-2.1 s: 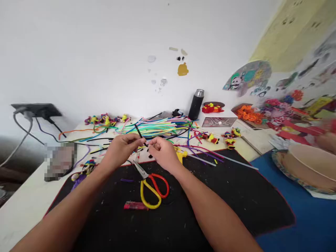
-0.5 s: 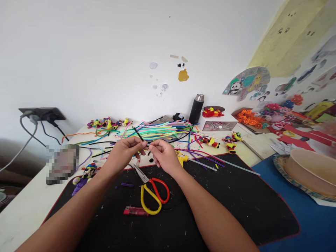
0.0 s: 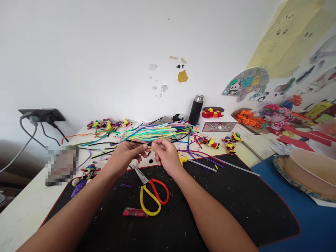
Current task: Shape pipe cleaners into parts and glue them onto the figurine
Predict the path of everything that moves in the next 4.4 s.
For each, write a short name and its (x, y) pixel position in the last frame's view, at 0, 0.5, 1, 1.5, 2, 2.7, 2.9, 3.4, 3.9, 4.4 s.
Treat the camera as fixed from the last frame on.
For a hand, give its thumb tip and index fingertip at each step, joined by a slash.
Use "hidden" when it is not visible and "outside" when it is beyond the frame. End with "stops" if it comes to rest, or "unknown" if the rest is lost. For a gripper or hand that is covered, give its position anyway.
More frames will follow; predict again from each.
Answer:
left hand: (151, 145)/(148, 148) (151, 148)/(144, 154) (149, 142)/(145, 148) (150, 145)/(146, 150) (148, 145)/(143, 150) (149, 144)/(146, 149) (149, 144)/(143, 151) (147, 143)/(141, 149) (148, 142)/(146, 147) (151, 148)/(143, 152)
right hand: (152, 143)/(153, 146) (148, 152)/(148, 155) (150, 145)/(151, 147) (151, 146)/(153, 148) (147, 150)/(148, 152) (150, 146)/(153, 149) (149, 150)/(150, 151) (148, 147)/(150, 149) (150, 145)/(153, 147) (147, 153)/(148, 154)

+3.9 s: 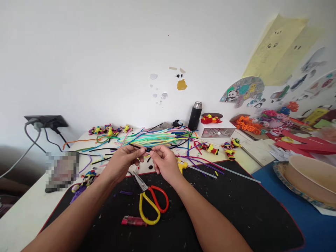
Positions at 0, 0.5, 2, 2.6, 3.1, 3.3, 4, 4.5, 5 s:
left hand: (148, 149)/(146, 152) (150, 154)/(143, 158) (151, 150)/(149, 154) (150, 154)/(144, 158) (149, 150)/(143, 154) (150, 153)/(145, 154) (151, 154)/(147, 154) (150, 154)/(144, 159) (149, 150)/(143, 156)
right hand: (150, 151)/(152, 153) (147, 159)/(148, 160) (150, 151)/(153, 152) (147, 157)/(149, 159) (146, 154)/(149, 156) (149, 152)/(151, 153) (150, 151)/(152, 152) (148, 157)/(149, 158) (147, 153)/(150, 155)

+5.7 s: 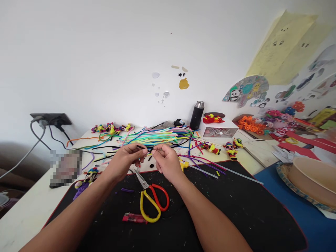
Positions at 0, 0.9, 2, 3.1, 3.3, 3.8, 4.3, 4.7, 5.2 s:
black pipe cleaner: (148, 149) (148, 149) (149, 149) (145, 158) (144, 158) (149, 166) stops
left hand: (149, 149)/(146, 152) (151, 151)/(148, 152) (152, 152)/(147, 154) (146, 155)/(145, 155) (143, 156)/(141, 157) (148, 166)/(147, 169) (143, 170)/(143, 173) stops
right hand: (152, 150)/(154, 153) (151, 150)/(154, 151) (150, 150)/(152, 152) (146, 160)/(146, 162) (147, 160)/(146, 160) (151, 151)/(151, 154) stops

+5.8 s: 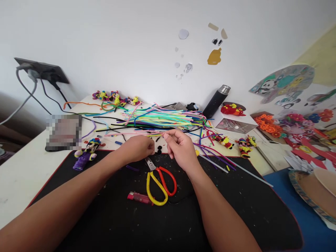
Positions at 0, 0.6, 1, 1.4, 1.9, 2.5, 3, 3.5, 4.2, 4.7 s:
black pipe cleaner: (160, 148) (162, 133) (164, 134) (160, 139) (160, 137) (163, 136) (159, 141) (164, 134) (161, 148) (160, 148)
left hand: (151, 151)/(151, 154) (156, 135)/(152, 138) (161, 134)/(154, 138) (158, 132)/(155, 137) (159, 137)/(155, 139) (160, 137)/(156, 139) (154, 138)/(154, 143) (160, 134)/(157, 138) (157, 146)/(153, 151) (153, 150)/(152, 154)
right hand: (164, 133)/(163, 137) (166, 132)/(165, 134) (164, 134)/(165, 138) (161, 141)/(162, 143) (161, 138)/(162, 140) (162, 137)/(163, 140) (159, 145)/(159, 147) (163, 136)/(163, 138) (174, 129)/(171, 132) (171, 130)/(169, 133)

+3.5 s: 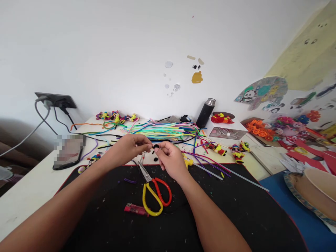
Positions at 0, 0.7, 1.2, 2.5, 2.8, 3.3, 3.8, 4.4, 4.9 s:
black pipe cleaner: (156, 146) (156, 159) (156, 160) (147, 136) (146, 134) (142, 133) (143, 130) (144, 134) (145, 144)
red and yellow handled scissors: (151, 188) (151, 188) (151, 188) (151, 188) (151, 188) (151, 187) (169, 186) (149, 195) (155, 180)
left hand: (152, 146)/(150, 150) (151, 158)/(148, 163) (149, 162)/(149, 166) (143, 136)/(140, 142) (140, 135)/(138, 140) (135, 134)/(134, 139) (134, 132)/(135, 136) (134, 136)/(135, 140) (138, 142)/(136, 148)
right hand: (155, 148)/(155, 150) (163, 141)/(163, 144) (161, 142)/(160, 145) (156, 145)/(157, 150) (141, 176)/(145, 170) (154, 199)/(151, 187) (172, 184)/(164, 188) (146, 201)/(139, 190) (145, 179)/(147, 178)

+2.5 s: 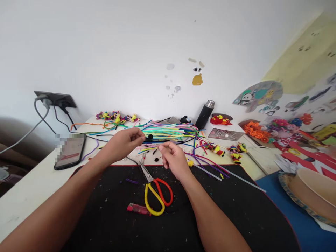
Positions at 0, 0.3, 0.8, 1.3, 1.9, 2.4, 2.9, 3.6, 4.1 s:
black pipe cleaner: (150, 137) (148, 135) (145, 134) (145, 131) (146, 135) (147, 145) (152, 152) (152, 155) hidden
red and yellow handled scissors: (153, 188) (153, 188) (153, 186) (173, 185) (154, 193) (159, 179) (159, 180) (159, 180) (157, 186)
left hand: (146, 137)/(143, 142) (144, 136)/(141, 141) (139, 135)/(138, 140) (138, 133)/(139, 137) (138, 136)/(138, 140) (142, 143)/(140, 148) (144, 151)/(143, 158) (144, 153)/(143, 159) (144, 158)/(143, 163)
right hand: (159, 146)/(159, 150) (144, 175)/(147, 170) (156, 199)/(153, 187) (175, 184)/(166, 187) (151, 199)/(142, 189) (150, 179)/(150, 177) (151, 177)/(152, 179) (150, 178)/(150, 180) (145, 183)/(150, 189)

